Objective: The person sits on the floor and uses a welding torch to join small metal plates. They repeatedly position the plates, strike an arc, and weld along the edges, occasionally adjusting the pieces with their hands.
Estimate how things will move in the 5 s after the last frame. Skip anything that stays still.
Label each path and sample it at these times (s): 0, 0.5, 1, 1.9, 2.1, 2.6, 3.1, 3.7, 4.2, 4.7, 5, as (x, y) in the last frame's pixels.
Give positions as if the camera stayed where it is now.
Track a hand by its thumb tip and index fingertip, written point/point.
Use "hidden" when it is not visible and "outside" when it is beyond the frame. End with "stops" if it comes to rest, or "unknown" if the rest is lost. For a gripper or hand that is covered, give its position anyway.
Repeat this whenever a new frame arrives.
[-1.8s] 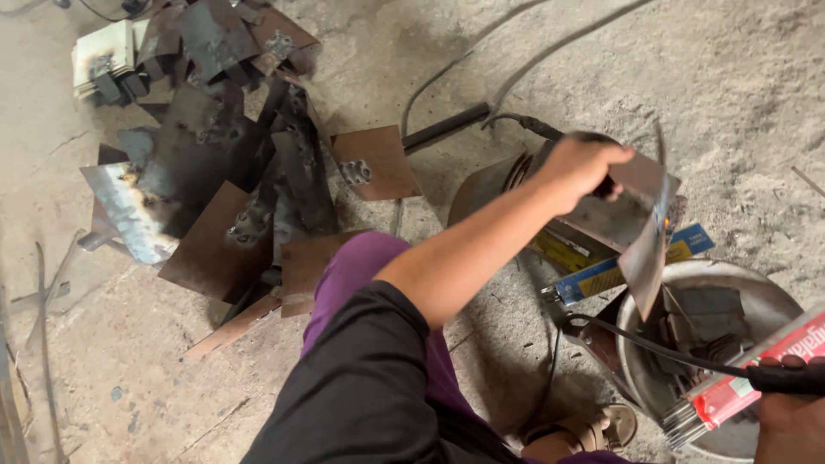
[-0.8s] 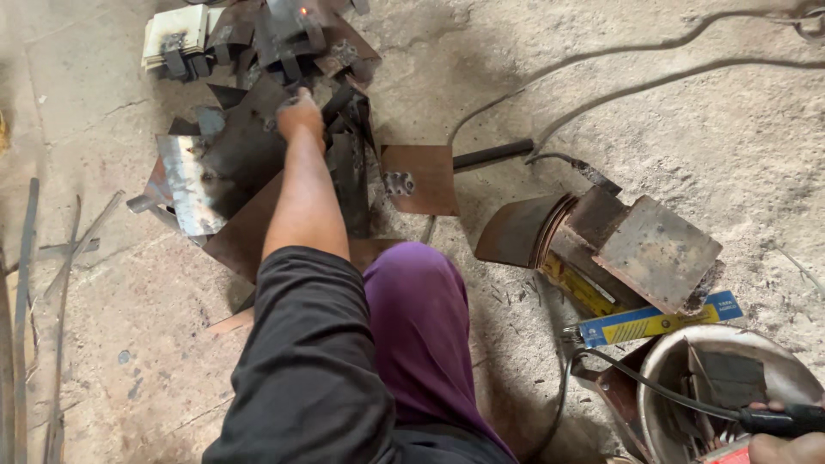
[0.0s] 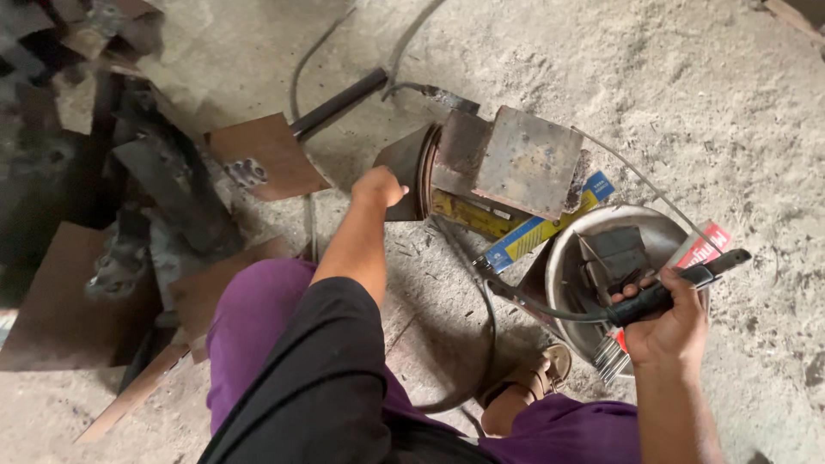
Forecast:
black welding electrode holder with rod: (673, 289) (669, 292) (673, 297) (711, 305) (721, 319) (726, 344) (727, 355) (761, 376) (772, 367) (732, 326) (691, 303)
curved rusty and grey metal plate: (404, 169) (399, 169) (380, 155) (514, 94) (517, 145) (513, 138) (518, 142) (527, 146) stops
small flat metal strip: hidden hidden hidden hidden hidden hidden hidden (534, 230) (545, 241) (487, 195) (488, 185)
left hand: (407, 187)/(386, 177) (402, 195)/(380, 178) (377, 176)/(357, 150) (429, 114)/(457, 104) (467, 186)/(495, 172) (457, 191)/(476, 184) (463, 194)/(474, 182) (541, 262)/(538, 261) (537, 217)/(535, 215) (475, 222)/(473, 212) (473, 215)/(471, 198)
right hand: (670, 275)/(665, 276) (661, 282)/(665, 277) (666, 289)/(673, 283) (697, 292)/(712, 292) (709, 307)/(723, 307) (713, 329)/(730, 328) (718, 342)/(731, 336) (745, 362)/(763, 356) (769, 355)/(778, 351) (729, 310)/(732, 312) (674, 288)/(689, 291)

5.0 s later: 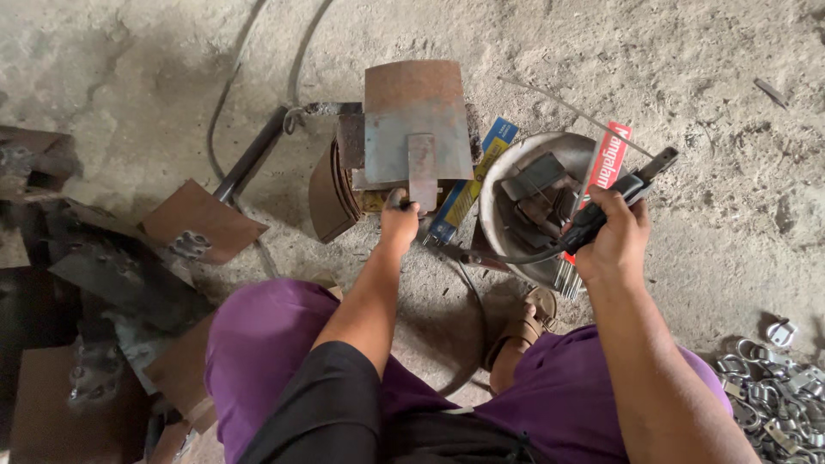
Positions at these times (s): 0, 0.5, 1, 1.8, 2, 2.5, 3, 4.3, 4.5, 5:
black welding electrode holder with rod: (619, 198) (613, 199) (615, 203) (578, 203) (566, 203) (557, 202) (554, 204) (526, 216) (522, 219) (527, 224)
right hand: (599, 191)/(613, 189) (593, 194)/(609, 188) (589, 204)/(610, 190) (542, 229)/(581, 190) (531, 236)/(569, 196) (522, 235)/(558, 197) (519, 235)/(555, 195) (502, 243)/(543, 195) (497, 246)/(537, 196) (501, 247)/(524, 215)

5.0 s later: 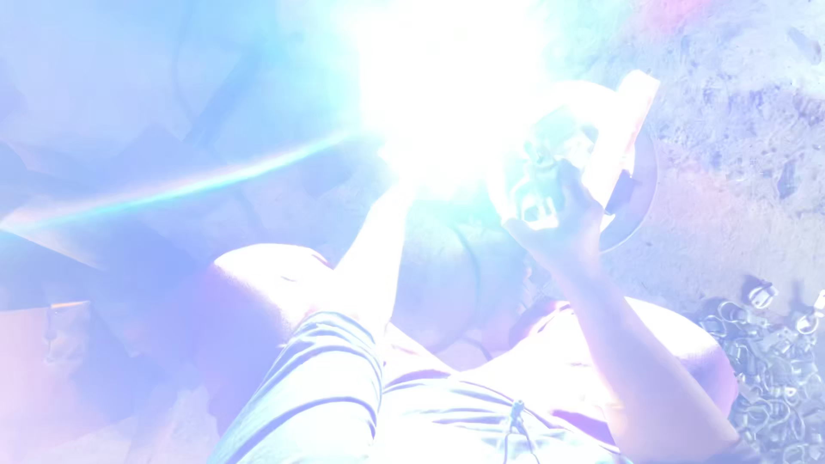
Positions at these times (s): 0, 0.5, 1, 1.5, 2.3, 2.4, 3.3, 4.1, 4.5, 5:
black welding electrode holder with rod: (536, 187) (542, 177) (528, 187) (566, 173) (534, 170) stops
right hand: (507, 211)/(535, 176) (512, 205)/(549, 168) (503, 216)/(542, 167) (521, 198)/(565, 165) (497, 199)/(537, 166) (496, 202)/(533, 175) (496, 200)/(533, 174) (499, 200)/(534, 171) (502, 200)/(534, 171) (499, 203)/(531, 177)

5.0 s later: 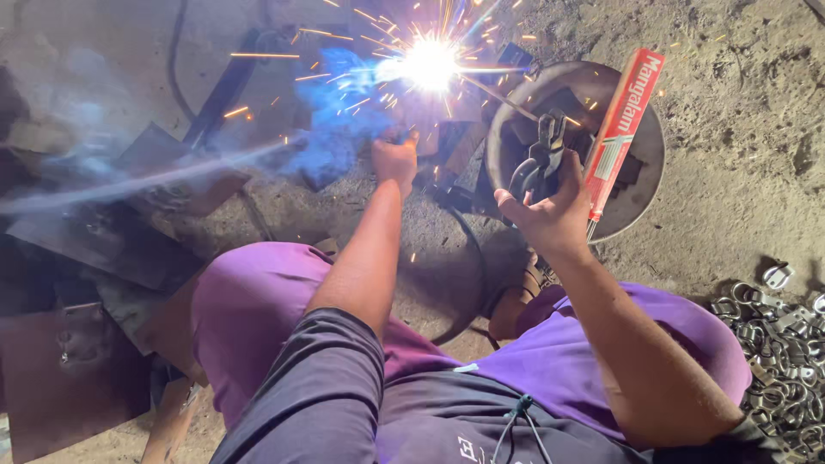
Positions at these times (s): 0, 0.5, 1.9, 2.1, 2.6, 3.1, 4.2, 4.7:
black welding electrode holder with rod: (540, 157) (536, 159) (408, 249) (399, 246) (392, 238) (389, 237) (506, 166) (408, 228)
left hand: (417, 130)/(408, 128) (418, 131)/(415, 134) (444, 145)/(422, 143) (447, 149)/(430, 156) (449, 151)/(435, 170) (457, 164)/(441, 174) (346, 90)/(349, 104) (256, 60)/(248, 52)
right hand: (500, 191)/(533, 163) (500, 193)/(534, 161) (415, 278)/(409, 233) (407, 275)/(401, 230) (401, 265)/(395, 227) (398, 263)/(394, 224) (493, 188)/(503, 163) (423, 251)/(411, 208)

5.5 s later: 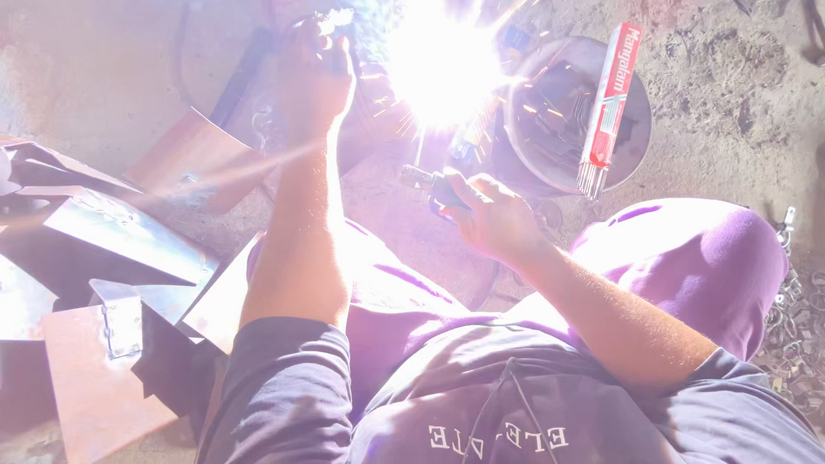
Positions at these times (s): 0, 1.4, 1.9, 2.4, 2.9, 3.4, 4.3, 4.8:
left hand: (340, 42)/(323, 24) (337, 44)/(322, 32) (337, 46)/(325, 38) (338, 41)/(317, 26) (339, 44)/(322, 32) (336, 40)/(312, 26) (339, 43)/(322, 44) (335, 34)/(315, 36)
right hand: (446, 212)/(451, 175) (441, 214)/(446, 174) (444, 215)/(446, 174) (448, 215)/(444, 172) (445, 215)/(446, 174) (442, 213)/(447, 171) (441, 210)/(445, 168) (455, 190)/(461, 161)

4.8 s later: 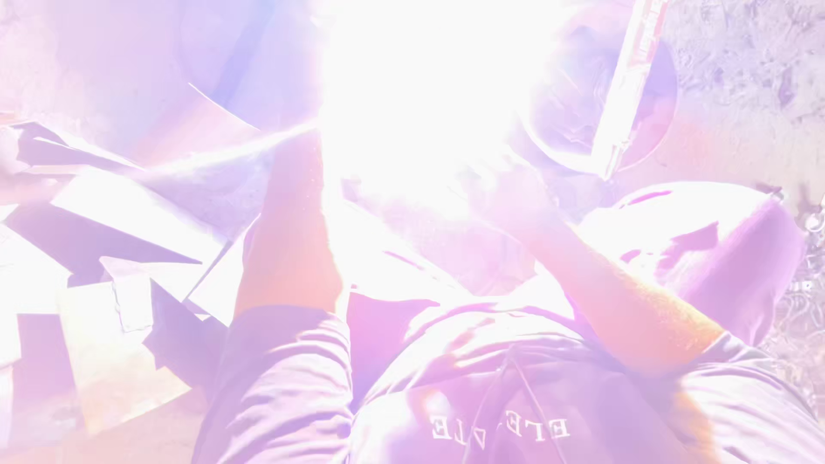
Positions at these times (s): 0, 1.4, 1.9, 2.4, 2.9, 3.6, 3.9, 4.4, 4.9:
black welding electrode holder with rod: (451, 165) (551, 119) stops
left hand: (335, 2)/(313, 4) (384, 19)/outside (369, 28)/(356, 4) (369, 25)/(358, 3) (365, 22)/outside (365, 23)/(355, 1) (367, 22)/(359, 1) (364, 27)/(355, 8) (363, 29)/(353, 7)
right hand: (459, 169)/(466, 138) (517, 147)/(547, 116) (517, 143)/(551, 112) (518, 139)/(548, 116) (519, 144)/(545, 120) (523, 139)/(551, 114) stops

